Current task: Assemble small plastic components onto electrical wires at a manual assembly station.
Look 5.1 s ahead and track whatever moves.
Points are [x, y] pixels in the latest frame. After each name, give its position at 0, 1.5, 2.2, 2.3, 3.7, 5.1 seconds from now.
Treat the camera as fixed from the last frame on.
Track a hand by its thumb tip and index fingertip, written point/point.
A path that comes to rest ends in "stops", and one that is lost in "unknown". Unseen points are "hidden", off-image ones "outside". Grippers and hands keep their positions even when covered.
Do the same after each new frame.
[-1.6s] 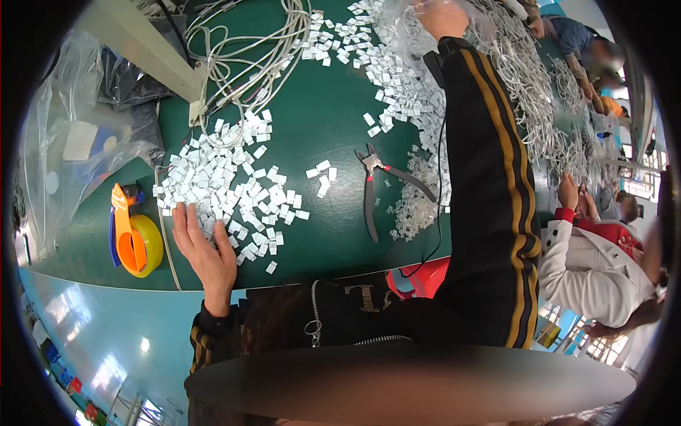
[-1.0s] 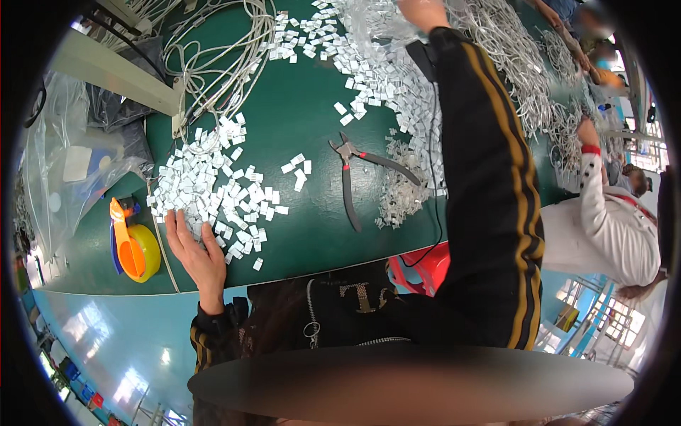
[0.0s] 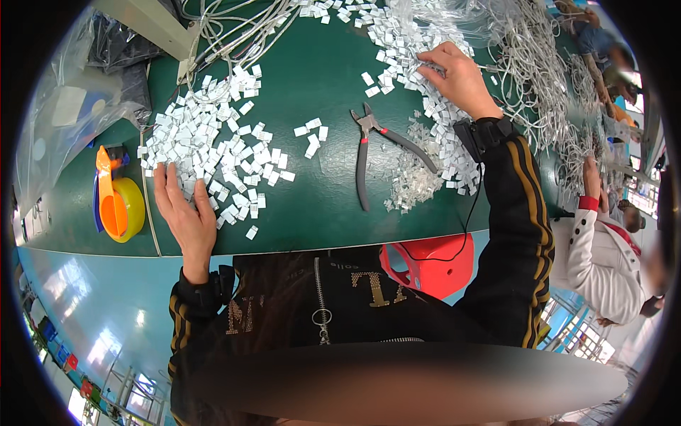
right hand: [422, 67]/[422, 58] [456, 27]/[462, 24] [362, 260]/[362, 255] [355, 254]/[354, 249] [318, 310]/[323, 310] [285, 200]/[289, 170]

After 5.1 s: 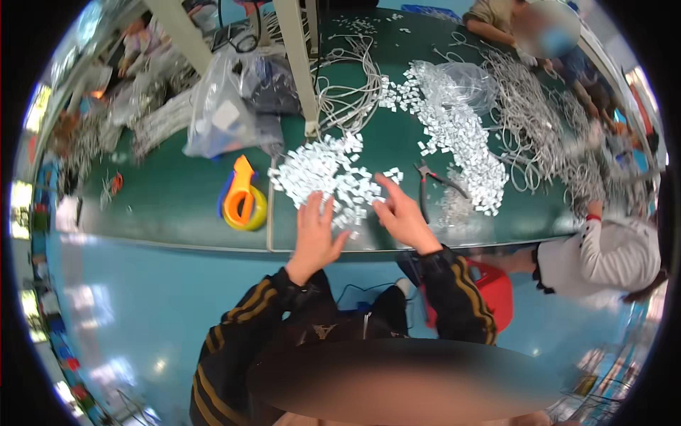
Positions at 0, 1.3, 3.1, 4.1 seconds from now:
blue plastic stool: hidden [335, 369] [342, 398] hidden
left hand: [346, 233]/[333, 201] [329, 219]/[340, 194] [297, 208]/[314, 191] [332, 228]/[317, 194]
right hand: [379, 212]/[381, 195] [324, 355]/[344, 370] [331, 327]/[330, 330] [385, 190]/[387, 185]

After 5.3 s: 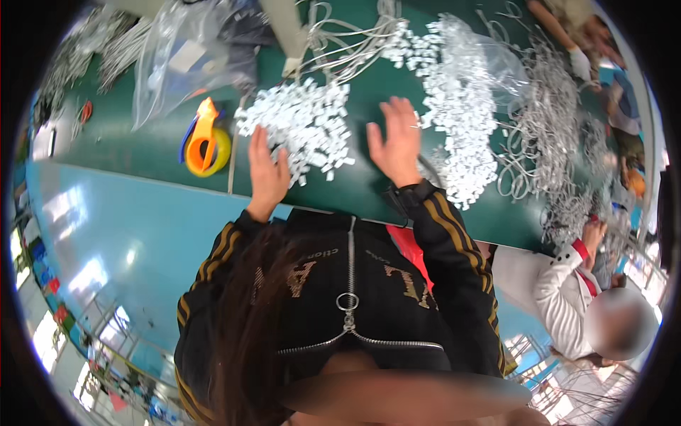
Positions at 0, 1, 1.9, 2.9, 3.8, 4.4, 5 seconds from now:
clear plastic bag of white parts: [487, 66] [502, 46] [440, 36] [440, 36] [445, 33] [433, 33] [433, 33]
pile of small white plastic parts: [300, 122] [300, 122] [292, 119] [288, 111] [299, 121] [305, 119] [307, 118]
left hand: [282, 150]/[265, 129] [284, 174]/[264, 161] [299, 156]/[267, 129] [290, 155]/[265, 136] [293, 153]/[270, 134] [292, 121]/[270, 102] [282, 140]/[261, 119]
right hand: [364, 131]/[385, 101] [555, 27]/[551, 17] [309, 173]/[309, 126] [301, 133]/[298, 121] [419, 16]/[433, 14] [450, 28]/[447, 28] [287, 150]/[290, 113]

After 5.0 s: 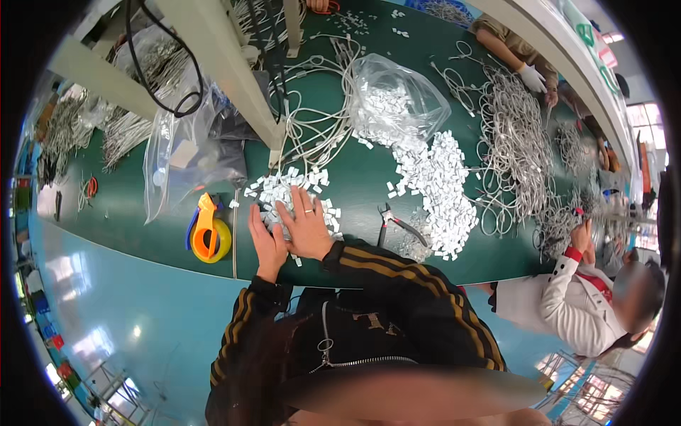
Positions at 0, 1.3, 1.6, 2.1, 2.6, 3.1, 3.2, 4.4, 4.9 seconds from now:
clear plastic bag of white parts: [396, 101] [396, 101] [387, 104] [389, 99] [384, 113] [405, 118] stops
cutting pliers with gray and red handles: [394, 224] [394, 224] [394, 224] [394, 224] [394, 224] [399, 223] [401, 223] [410, 226] [429, 225]
left hand: [276, 223]/[256, 205] [284, 225]/[262, 208] [283, 225]/[262, 209] [278, 215]/[267, 204] [320, 183]/[317, 177] [385, 212]/[389, 201] [388, 216]/[394, 204] [383, 222]/[392, 215] [397, 234]/[410, 225]
right hand: [282, 232]/[281, 198] [380, 75]/[385, 71] [371, 85]/[376, 79] [382, 65]/[389, 66] [406, 66]/[405, 80] [437, 238]/[437, 231] [432, 241]/[432, 233] [446, 206]/[453, 196] [422, 243]/[422, 237]

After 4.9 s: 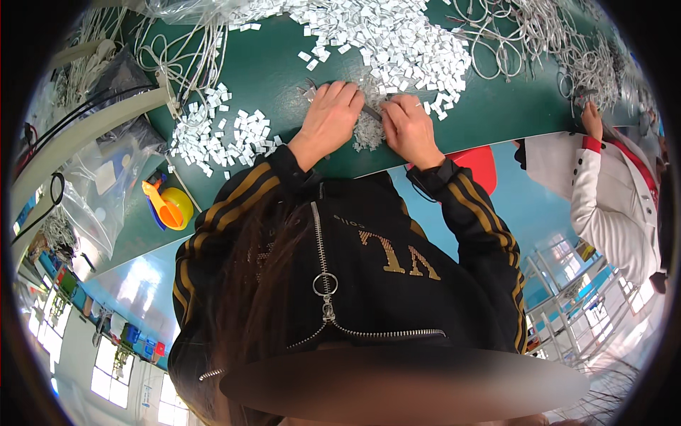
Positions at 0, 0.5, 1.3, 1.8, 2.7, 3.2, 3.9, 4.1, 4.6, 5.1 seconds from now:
left hand: [349, 110]/[362, 94] [355, 104]/[375, 87] [355, 95]/[368, 76] [357, 106]/[370, 90] [369, 96]/[383, 81] [361, 110]/[375, 97] [233, 148]/[228, 134] [204, 164]/[195, 154] [206, 116]/[201, 110] [213, 109]/[208, 101]
right hand: [388, 111]/[385, 103] [403, 80]/[406, 75] [385, 75]/[397, 70] [383, 64]/[393, 61] [419, 102]/[423, 96] [407, 90]/[411, 86] [277, 108]/[269, 101] [243, 91]/[235, 84] [243, 66]/[239, 61] [239, 91]/[228, 90]

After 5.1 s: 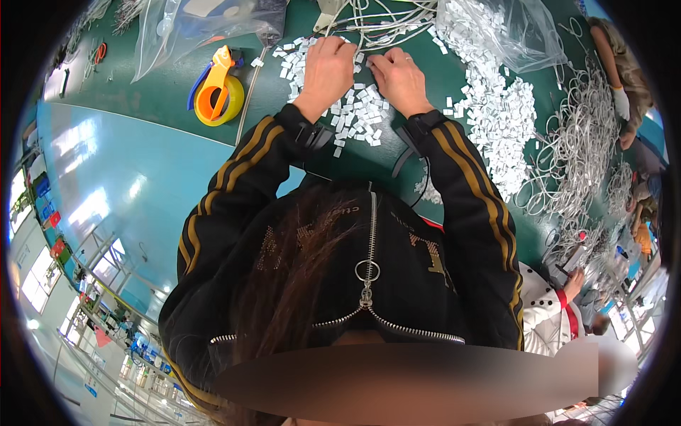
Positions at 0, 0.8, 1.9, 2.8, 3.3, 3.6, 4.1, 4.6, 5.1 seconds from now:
clear plastic bag of white parts: [502, 32] [502, 32] [502, 32] [502, 32] [502, 32] [502, 32] [502, 32] [502, 32] [480, 8]
pile of small white plastic parts: [340, 94] [331, 91] [327, 72] [312, 60] [307, 56] [303, 56] [311, 65] [318, 79] [318, 79]
left hand: [346, 59]/[351, 50] [321, 131]/[300, 98] [311, 108]/[286, 83] [305, 105]/[289, 76] [311, 89]/[294, 62] [369, 66]/[350, 48] [309, 101]/[294, 75] [301, 110]/[283, 82] [300, 109]/[283, 82]
right hand: [375, 69]/[369, 59] [354, 133]/[367, 91] [319, 117]/[336, 71] [307, 96]/[314, 90] [300, 82]/[310, 80] [310, 64]/[311, 65] [332, 71]/[323, 78] outside outside

